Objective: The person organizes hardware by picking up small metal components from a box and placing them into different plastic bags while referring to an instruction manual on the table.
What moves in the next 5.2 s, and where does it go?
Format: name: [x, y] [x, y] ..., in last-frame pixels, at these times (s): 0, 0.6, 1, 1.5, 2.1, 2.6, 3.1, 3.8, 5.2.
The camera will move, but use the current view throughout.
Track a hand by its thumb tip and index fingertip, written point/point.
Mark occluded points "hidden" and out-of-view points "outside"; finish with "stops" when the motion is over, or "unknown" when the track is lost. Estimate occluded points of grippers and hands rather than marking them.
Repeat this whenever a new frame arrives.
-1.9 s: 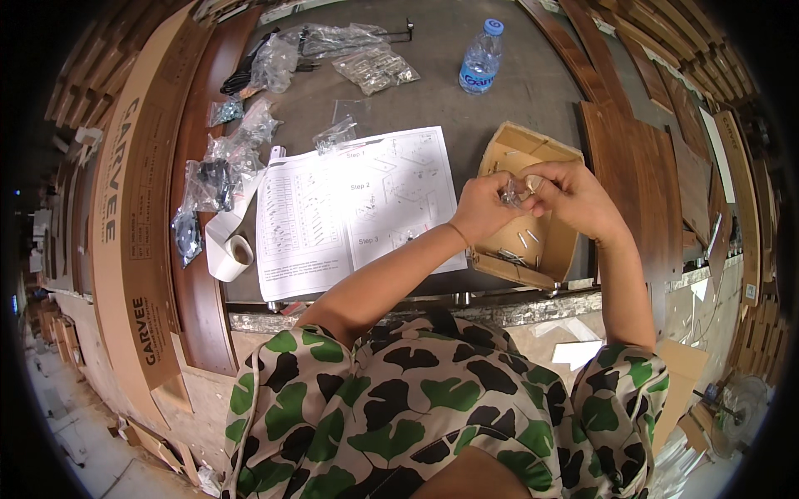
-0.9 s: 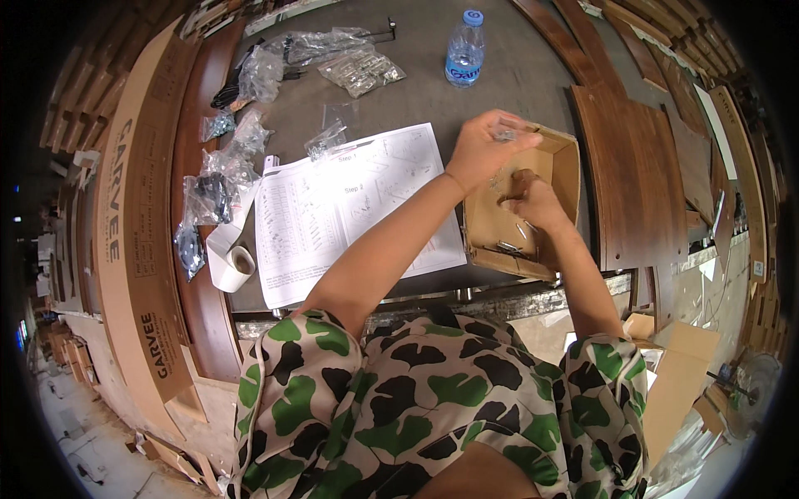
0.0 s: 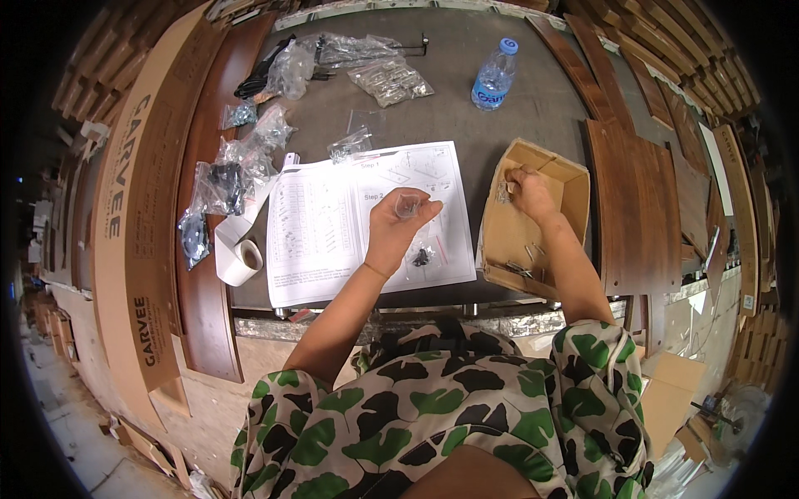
small clear bag of silver hardware: [407, 206] [423, 215] [457, 215] [475, 195] [499, 208] [436, 208] [440, 222] [432, 219] [433, 222]
small metal pins: [503, 191] [503, 190] [500, 195] [527, 189] [538, 187] [502, 192] hidden hidden hidden
left hand: [434, 209]/[427, 201] [450, 222]/[442, 212] [483, 221]/[471, 208] [499, 204]/[486, 188] [518, 222]/[508, 201] [461, 214]/[444, 199] [462, 229]/[447, 216] [453, 226]/[437, 213] [454, 229]/[437, 216]
right hand: [516, 184]/[510, 178] [503, 203]/[502, 183] [499, 201]/[501, 192] [527, 186]/[524, 186] [537, 184]/[531, 178] [511, 200]/[505, 187] [516, 197]/[513, 195] [513, 193]/[511, 193] [511, 199]/[510, 197]

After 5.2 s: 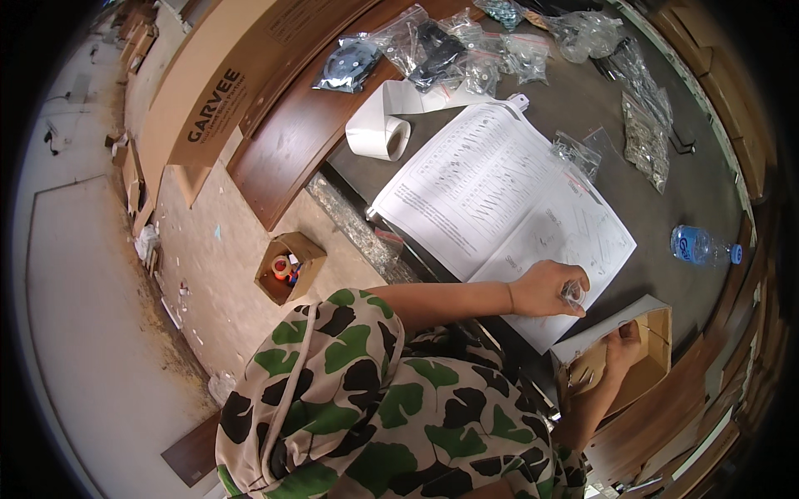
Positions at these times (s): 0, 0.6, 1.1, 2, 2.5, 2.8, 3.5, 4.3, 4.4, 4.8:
small clear bag of silver hardware: [572, 292] [563, 288] [581, 308] [584, 342] [517, 375] [521, 367] [531, 344] [524, 293] [508, 290] [500, 303]
small metal pins: hidden hidden [632, 349] [586, 352] hidden hidden hidden hidden hidden hidden
left hand: [579, 316]/[579, 291] [574, 311]/[572, 285] [585, 331]/[592, 307] [584, 364]/[603, 331] [515, 367]/[520, 361] [514, 359]/[519, 353] [531, 343]/[532, 338] [528, 279]/[527, 282] [517, 287]/[516, 286] [520, 294]/[518, 295]
right hand: [614, 320]/[615, 317] [610, 318]/[610, 319] [638, 344]/[640, 339] [588, 359]/[591, 351] [527, 381]/[531, 375] [538, 370]/[538, 364] [546, 352]/[550, 351] [543, 327]/[546, 320] [540, 323]/[560, 313] [547, 315]/[567, 308]

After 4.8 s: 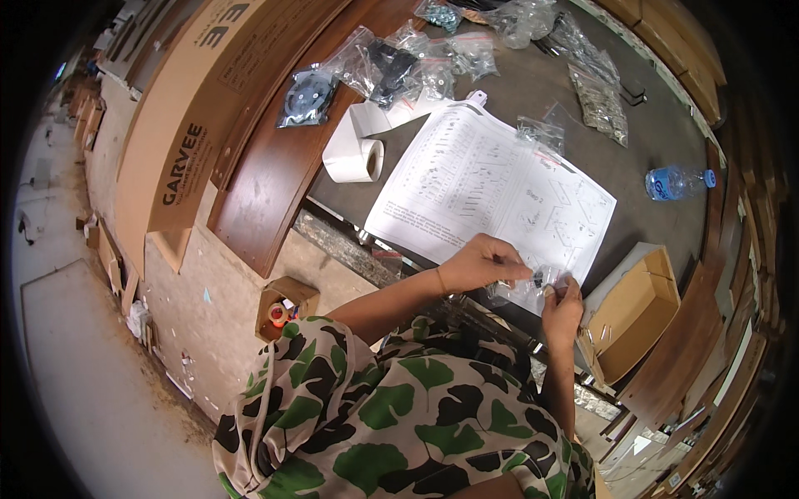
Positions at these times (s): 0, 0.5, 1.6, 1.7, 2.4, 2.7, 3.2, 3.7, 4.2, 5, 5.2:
small clear bag of silver hardware: [508, 288] [510, 294] [530, 283] [529, 291] [530, 319] [525, 269] [514, 237] stops
small bag of black screws: [541, 279] [560, 267] [537, 286] [536, 295] [539, 311] [528, 272] hidden hidden hidden hidden hidden
left hand: [525, 275]/[522, 276] [521, 270]/[529, 280] [539, 304]/[546, 271] [536, 317]/[550, 271] [549, 311]/[551, 319] [541, 248]/[547, 257] [524, 221]/[525, 224] stops
right hand: [551, 289]/[568, 277] [570, 281]/[569, 282] [553, 300]/[553, 288] [553, 305]/[551, 293] [558, 300]/[561, 291] [582, 286]/[582, 277] [530, 284]/[532, 279] [530, 283]/[533, 279] [526, 283]/[531, 279] [573, 173]/[577, 159] [563, 152]/[570, 148]

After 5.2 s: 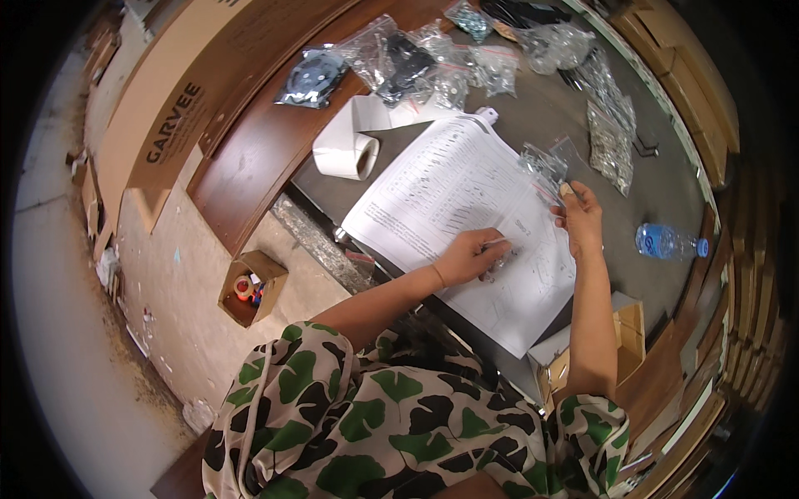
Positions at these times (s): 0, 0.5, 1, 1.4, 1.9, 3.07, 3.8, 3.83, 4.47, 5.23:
small clear bag of silver hardware: [496, 258] [498, 253] [494, 247] [482, 262] [480, 277] [536, 281] stops
small bag of black screws: hidden hidden hidden [482, 268] [480, 281] [532, 287] stops
small clear zip bag with red strip: [549, 186] [557, 179] [570, 198] [545, 258] [504, 271] [543, 272] stops
zip bag of bluish metal nuts: [469, 20] [469, 20] [469, 20] [469, 20] [469, 20] [469, 20] [507, 14] [518, 20] [633, 272] [505, 262]
left hand: [507, 248]/[505, 254] [507, 244]/[504, 250] [510, 244]/[506, 244] [492, 244]/[504, 244] [478, 249]/[501, 257] [435, 21]/[422, 17] [510, 2]/[507, 5] [521, 8]/[518, 11] [623, 215]/[617, 210] [505, 249]/[517, 252]
right hand: [562, 188]/[569, 184] [574, 176]/[571, 172] [580, 203]/[577, 196] [553, 259]/[551, 249] [516, 277]/[520, 262] [540, 270]/[542, 267] [573, 248]/[592, 234] [570, 236]/[599, 219] [615, 302]/[623, 246] [502, 293]/[503, 267]

